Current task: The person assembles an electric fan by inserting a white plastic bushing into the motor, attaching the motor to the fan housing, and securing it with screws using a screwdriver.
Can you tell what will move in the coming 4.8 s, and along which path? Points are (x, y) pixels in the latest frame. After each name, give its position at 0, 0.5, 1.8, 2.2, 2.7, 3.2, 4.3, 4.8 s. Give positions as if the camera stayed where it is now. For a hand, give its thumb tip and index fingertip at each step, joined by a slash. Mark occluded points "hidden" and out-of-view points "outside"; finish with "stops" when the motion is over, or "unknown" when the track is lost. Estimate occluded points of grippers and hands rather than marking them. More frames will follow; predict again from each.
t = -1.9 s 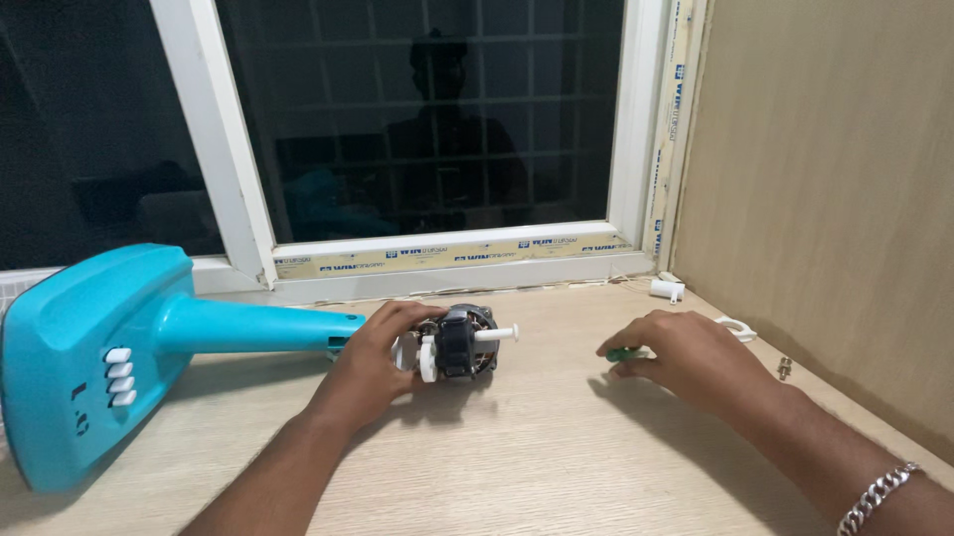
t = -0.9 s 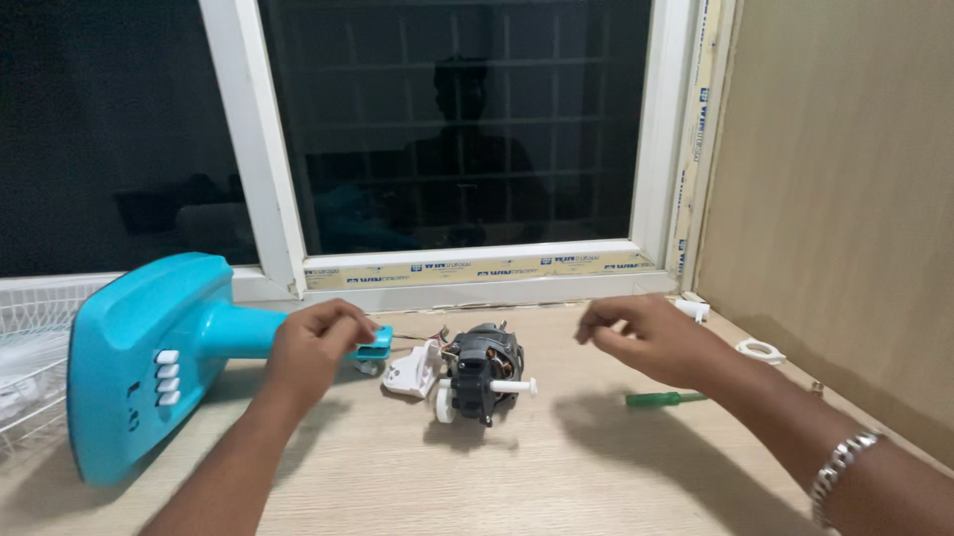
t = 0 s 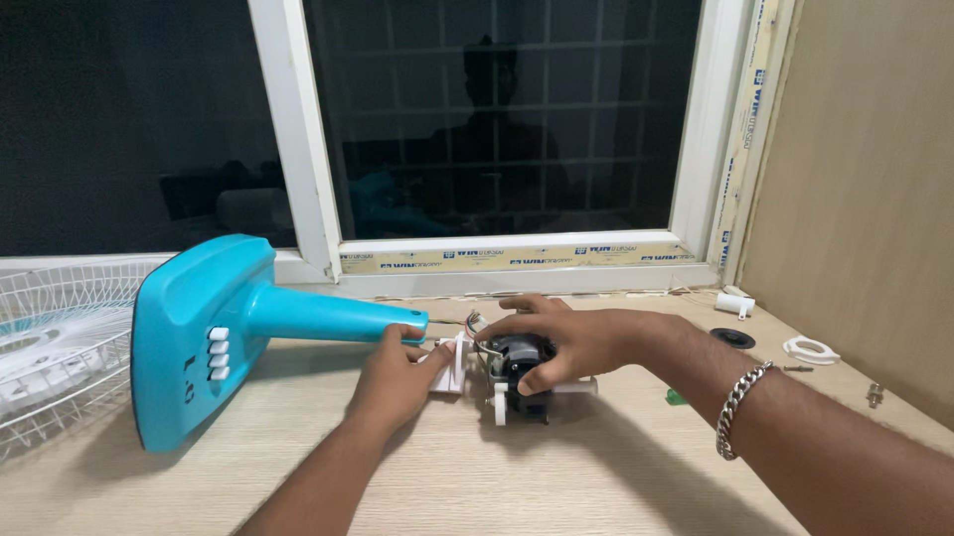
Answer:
fan motor with white bracket: (523, 372) (521, 371) (552, 357) (549, 356) (542, 356) (539, 349) (540, 356) (540, 358)
left hand: (453, 346)/(416, 335) (371, 301)/(355, 318) (440, 316)/(382, 276) (487, 393)/(479, 322) (486, 395)/(485, 318) (483, 397)/(475, 324) (484, 384)/(467, 327) (495, 388)/(472, 321)
right hand: (524, 392)/(488, 335) (506, 418)/(497, 333) (524, 392)/(523, 327) (538, 411)/(520, 335) (527, 414)/(508, 333) (588, 429)/(552, 309) (555, 401)/(528, 304) (559, 398)/(525, 309)

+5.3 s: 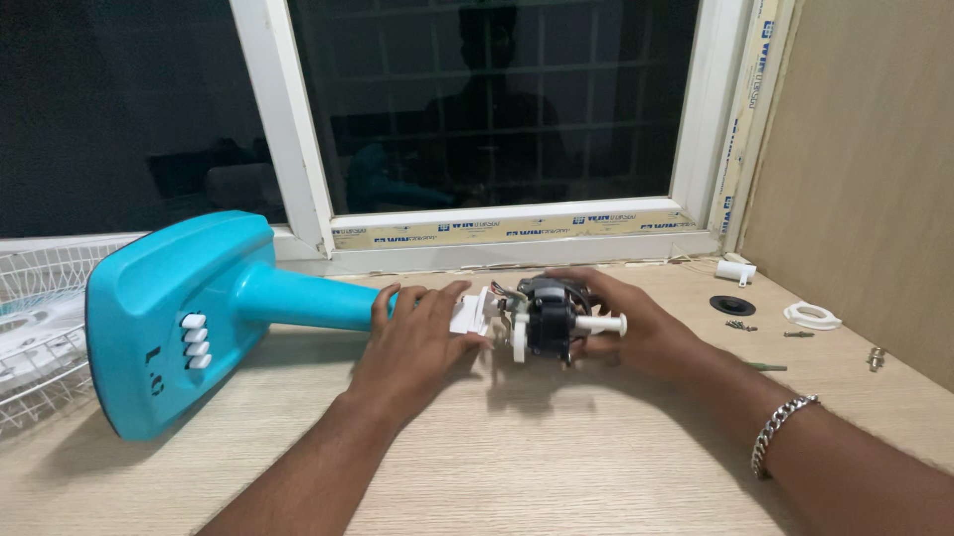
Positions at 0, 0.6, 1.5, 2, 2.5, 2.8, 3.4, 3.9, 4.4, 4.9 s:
fan motor with white bracket: (549, 319) (544, 279) (547, 289) (564, 311) (563, 319) (568, 317) (548, 326) stops
left hand: (489, 347)/(464, 286) (469, 300)/(465, 274) (475, 261)/(455, 293) (514, 299)/(474, 314) (441, 296)/(423, 311) (317, 294)/(269, 330) (378, 295)/(364, 307) (403, 287)/(406, 306) (490, 369)/(518, 308) (495, 385)/(499, 318)
right hand: (567, 362)/(542, 280) (565, 293)/(563, 242) (549, 255)/(556, 286) (557, 273)/(574, 302) (560, 285)/(578, 309) (560, 279)/(583, 284) (515, 369)/(518, 322) (533, 316)/(527, 313) (555, 324)/(541, 326) (541, 323)/(532, 330)

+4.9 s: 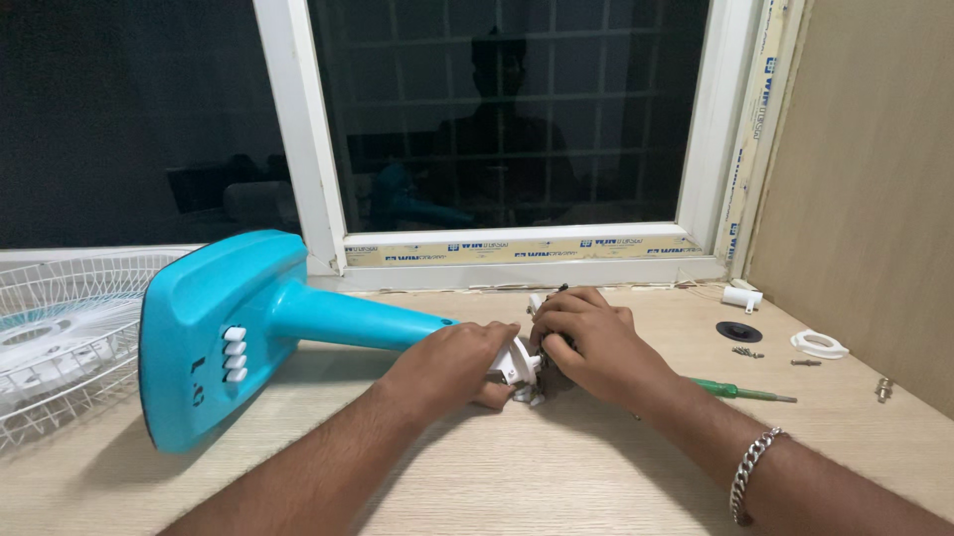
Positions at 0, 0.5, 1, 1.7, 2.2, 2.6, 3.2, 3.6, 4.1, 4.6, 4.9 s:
fan motor with white bracket: (555, 350) (568, 339) (570, 333) (568, 336) (569, 338) (565, 336) (570, 340) (569, 352) (569, 352) (560, 366) (563, 370)
left hand: (504, 400)/(509, 334) (518, 390)/(515, 315) (501, 377)/(504, 318) (505, 384)/(502, 323) (498, 382)/(499, 322) (501, 386)/(495, 333) (509, 398)/(505, 343) (469, 308)/(467, 285) (386, 299)/(368, 328) (395, 309)/(389, 317) (398, 308)/(384, 318)
right hand: (551, 340)/(541, 346) (558, 312)/(548, 302) (620, 315)/(615, 301) (606, 306)/(604, 318) (604, 306)/(600, 315) (606, 318)/(590, 315) (607, 311)/(591, 305) (592, 264)/(592, 268) (496, 324)/(494, 324) (475, 376)/(495, 336) (516, 404)/(515, 358)

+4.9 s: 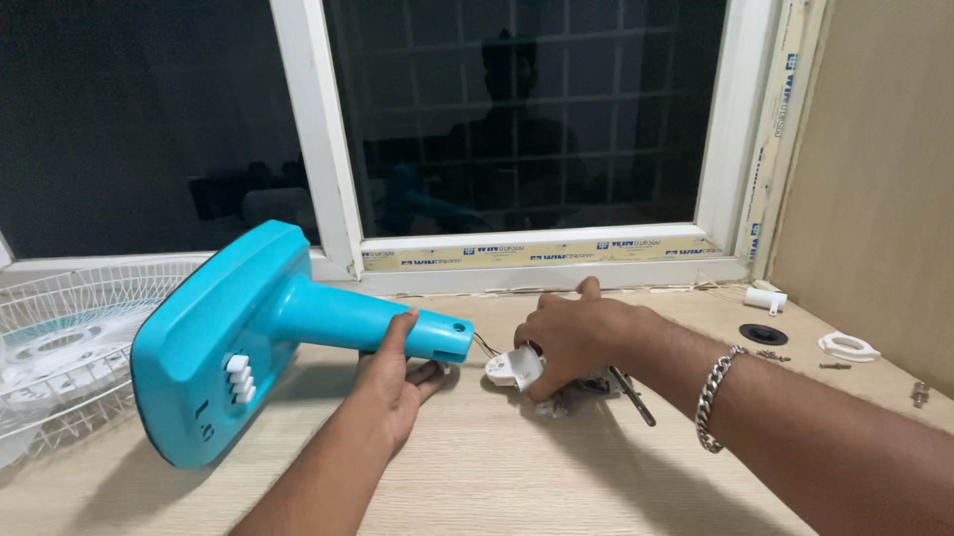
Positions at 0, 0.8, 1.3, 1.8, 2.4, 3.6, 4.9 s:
teal fan base with neck: (250, 331) (263, 328) (278, 333) (278, 340) (282, 331) (284, 313) (275, 313)
left hand: (414, 314)/(399, 323) (438, 308)/(424, 310) (481, 332)/(468, 321) (485, 346)/(475, 339) (495, 357)/(479, 329) (452, 298)/(468, 306) (456, 294)/(469, 302)
right hand: (535, 413)/(533, 365) (537, 396)/(529, 332) (544, 382)/(535, 322) (542, 376)/(545, 325) (526, 381)/(531, 311) (499, 389)/(530, 319) (757, 297)/(766, 293)

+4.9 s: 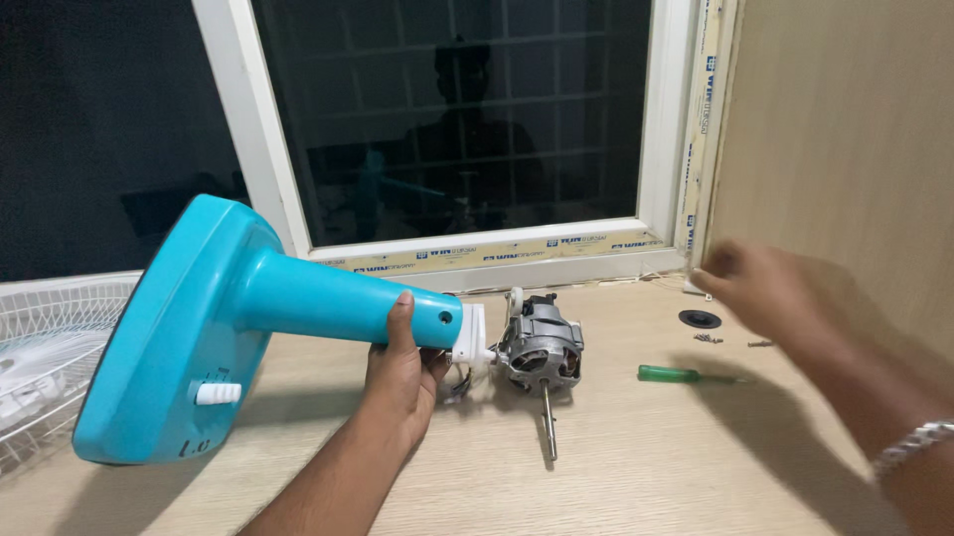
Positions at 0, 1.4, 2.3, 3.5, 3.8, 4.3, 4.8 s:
fan motor with white bracket: (538, 344) (538, 344) (529, 385) (521, 375) stops
metal bolt with nut: hidden hidden (444, 312) (467, 315) stops
left hand: (407, 293)/(424, 301) (392, 306)/(397, 316) (407, 306)/(413, 306) (403, 303)/(412, 306) (408, 302)/(401, 310) stops
right hand: (694, 280)/(703, 276) (708, 288)/(697, 304) (455, 311)/(459, 323) (485, 311)/(476, 315) (491, 288)/(488, 314) (484, 316)/(501, 336) (490, 308)/(502, 334)

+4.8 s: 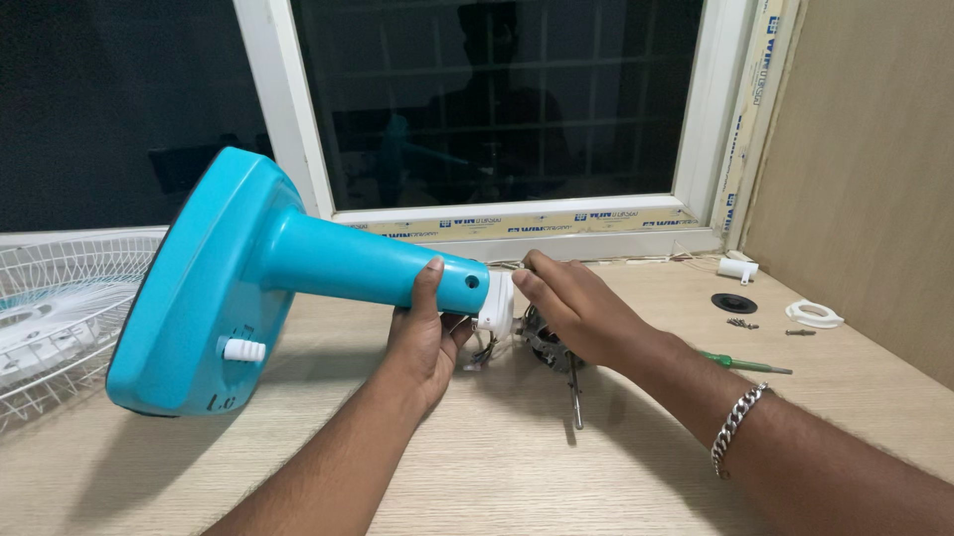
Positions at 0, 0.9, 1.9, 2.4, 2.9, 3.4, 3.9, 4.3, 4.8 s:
fan motor with white bracket: (552, 337) (552, 340) (552, 340) (548, 338) (552, 344) (548, 342) (563, 323) stops
metal bolt with nut: (511, 266) (510, 280) (514, 286) (510, 289) (515, 292) (513, 306) (600, 283) (645, 308) (641, 315)
left hand: (438, 261)/(431, 276) (442, 264)/(444, 274) (441, 262)/(447, 271) (443, 263)/(448, 275) (445, 266)/(438, 274) (446, 266)/(441, 274) stops
right hand: (522, 272)/(531, 300) (518, 275)/(525, 304) (516, 302)/(520, 306) (520, 292)/(522, 306) (512, 308)/(529, 318) (516, 293)/(529, 317) (600, 268)/(600, 294) (641, 298)/(649, 312) (637, 322)/(644, 335)

